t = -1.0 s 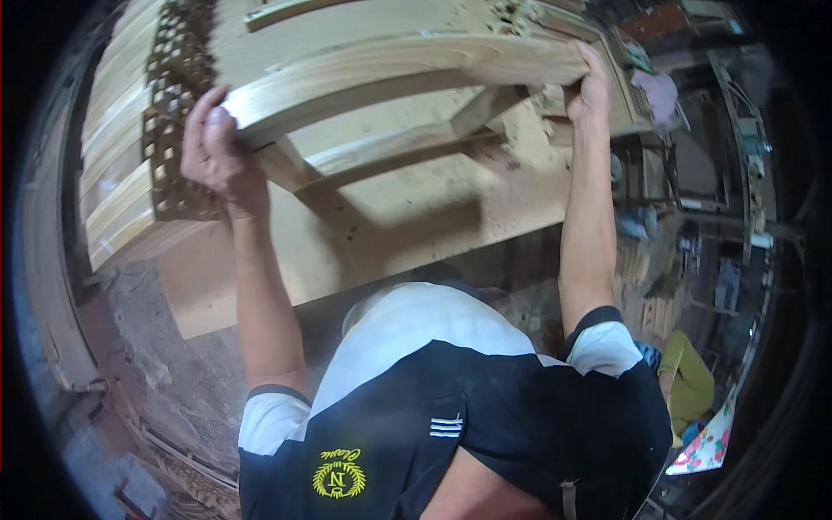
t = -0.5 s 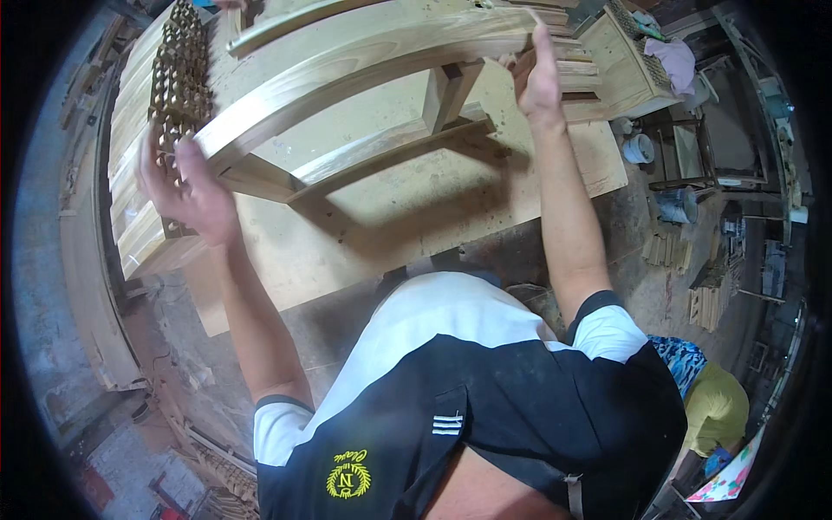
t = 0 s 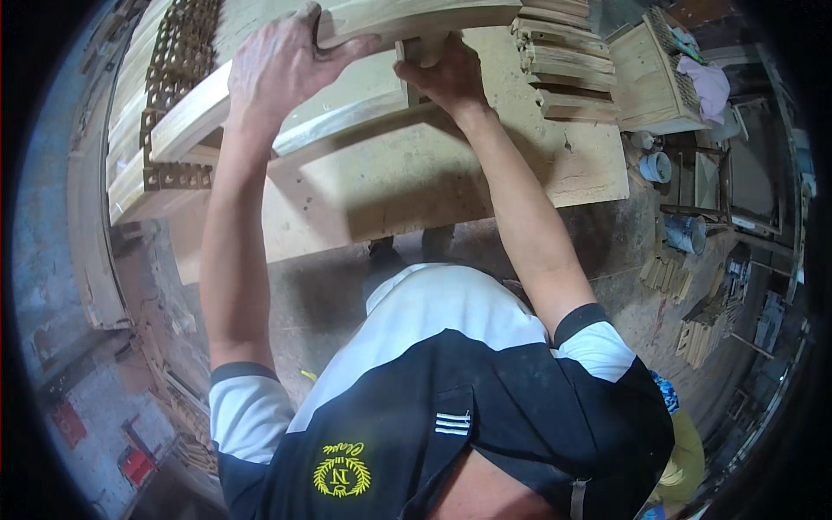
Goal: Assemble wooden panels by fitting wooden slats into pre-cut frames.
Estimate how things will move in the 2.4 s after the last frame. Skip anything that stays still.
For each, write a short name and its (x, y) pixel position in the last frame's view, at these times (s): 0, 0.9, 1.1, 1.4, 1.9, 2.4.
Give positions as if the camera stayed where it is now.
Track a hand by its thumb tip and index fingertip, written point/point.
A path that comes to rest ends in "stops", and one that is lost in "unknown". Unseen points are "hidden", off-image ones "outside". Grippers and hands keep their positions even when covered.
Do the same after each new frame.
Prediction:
assembled curved wooden frame: (331, 78) (285, 65) outside (294, 11) hidden hidden
strapped bundle of curved wooden rails: outside outside outside outside (350, 52) (351, 119)
left hand: (379, 42)/(315, 34) (295, 16)/(265, 31) outside outside/(280, 0) (229, 59)/(234, 69) (223, 132)/(235, 130)
right hand: (397, 69)/(424, 33) (371, 37)/(394, 15) outside (421, 35)/(445, 32) (413, 7)/(429, 12) (434, 62)/(442, 69)

